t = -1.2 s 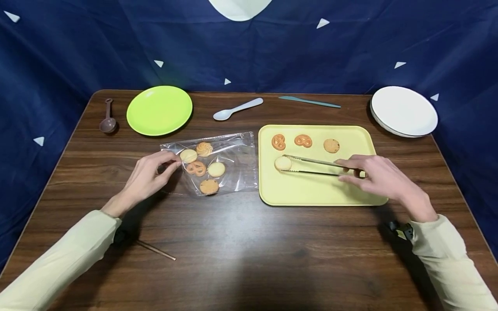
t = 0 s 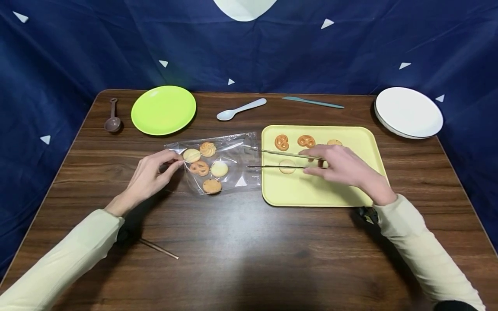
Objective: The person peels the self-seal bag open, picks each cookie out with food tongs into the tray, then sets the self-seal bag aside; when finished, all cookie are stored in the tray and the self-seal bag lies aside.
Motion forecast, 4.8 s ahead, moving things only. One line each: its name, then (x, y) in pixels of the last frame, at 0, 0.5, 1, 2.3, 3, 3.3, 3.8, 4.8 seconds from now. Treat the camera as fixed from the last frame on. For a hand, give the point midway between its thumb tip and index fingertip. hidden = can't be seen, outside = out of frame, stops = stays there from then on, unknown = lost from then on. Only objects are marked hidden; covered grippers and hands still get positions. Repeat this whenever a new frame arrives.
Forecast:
metal food tongs: (291, 162) (268, 164) (261, 164) (326, 161) (351, 173) (351, 172) (301, 159) (250, 153)
pale round cookie: (219, 168) (219, 168) (219, 169) (281, 155) (311, 163) stops
right hand: (296, 164) (265, 165) (261, 164) (331, 165) (361, 179) (360, 179) (307, 162) (248, 154)

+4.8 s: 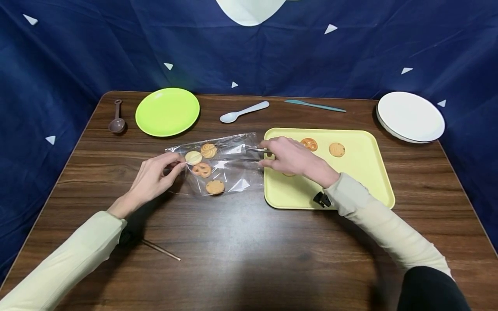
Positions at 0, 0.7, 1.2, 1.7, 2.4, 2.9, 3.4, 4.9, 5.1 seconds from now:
metal food tongs: (254, 155) (250, 154) (273, 159) (340, 167) (374, 178) (350, 168) (286, 165) (259, 175) (259, 175)
golden swirl cookie: (209, 150) (211, 151) (234, 154) (296, 158) (333, 166) stops
right hand: (252, 156) (246, 156) (275, 162) (348, 172) (388, 185) (359, 174) (290, 169) (259, 174) (259, 173)

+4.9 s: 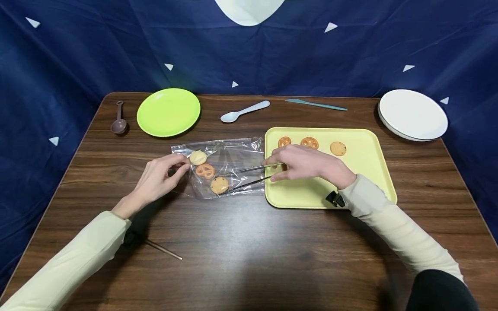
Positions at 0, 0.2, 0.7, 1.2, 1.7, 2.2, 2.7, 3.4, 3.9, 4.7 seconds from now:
metal food tongs: (260, 175) (260, 175) (271, 170) (309, 172) (334, 188) (337, 188) (311, 168) (254, 168) (245, 170) (264, 165)
chocolate chip cookie: (219, 185) (220, 184) (229, 178) (266, 174) (292, 186) stops
pretzel-shaped cookie: (205, 171) (205, 171) (205, 171) (205, 171) (205, 171) (205, 171) (205, 171) (205, 171) (206, 171) (221, 165)
right hand: (260, 174) (260, 173) (273, 169) (316, 173) (343, 189) (348, 191) (321, 173) (257, 168) (247, 170) (270, 169)

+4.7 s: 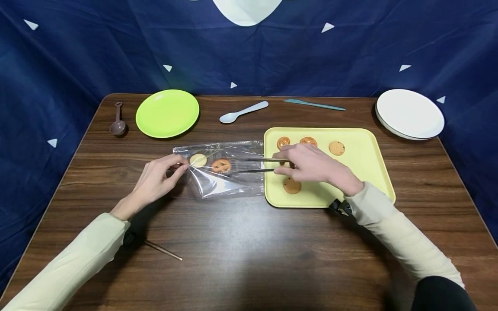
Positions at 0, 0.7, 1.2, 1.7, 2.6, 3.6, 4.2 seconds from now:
metal food tongs: (263, 165) (332, 176) (360, 191) (364, 191) (292, 167) (241, 160) (245, 161)
pretzel-shaped cookie: (221, 166) (288, 169) (314, 182) stops
right hand: (269, 169) (344, 181) (372, 196) (375, 197) (297, 172) (242, 164) (245, 161)

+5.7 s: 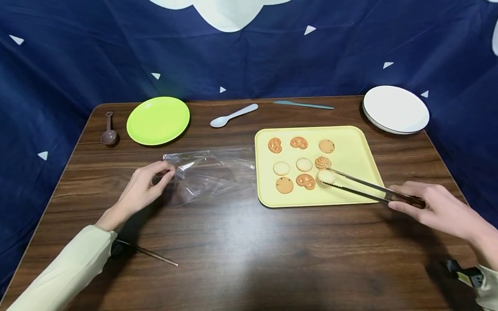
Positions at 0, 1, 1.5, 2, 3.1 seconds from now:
metal food tongs: (372, 191) (404, 182) (421, 179) (410, 181) (406, 183)
left hand: (166, 174) (163, 175) (164, 175) (168, 175) (177, 178)
right hand: (383, 199) (414, 195) (421, 185) (409, 184) (407, 176)

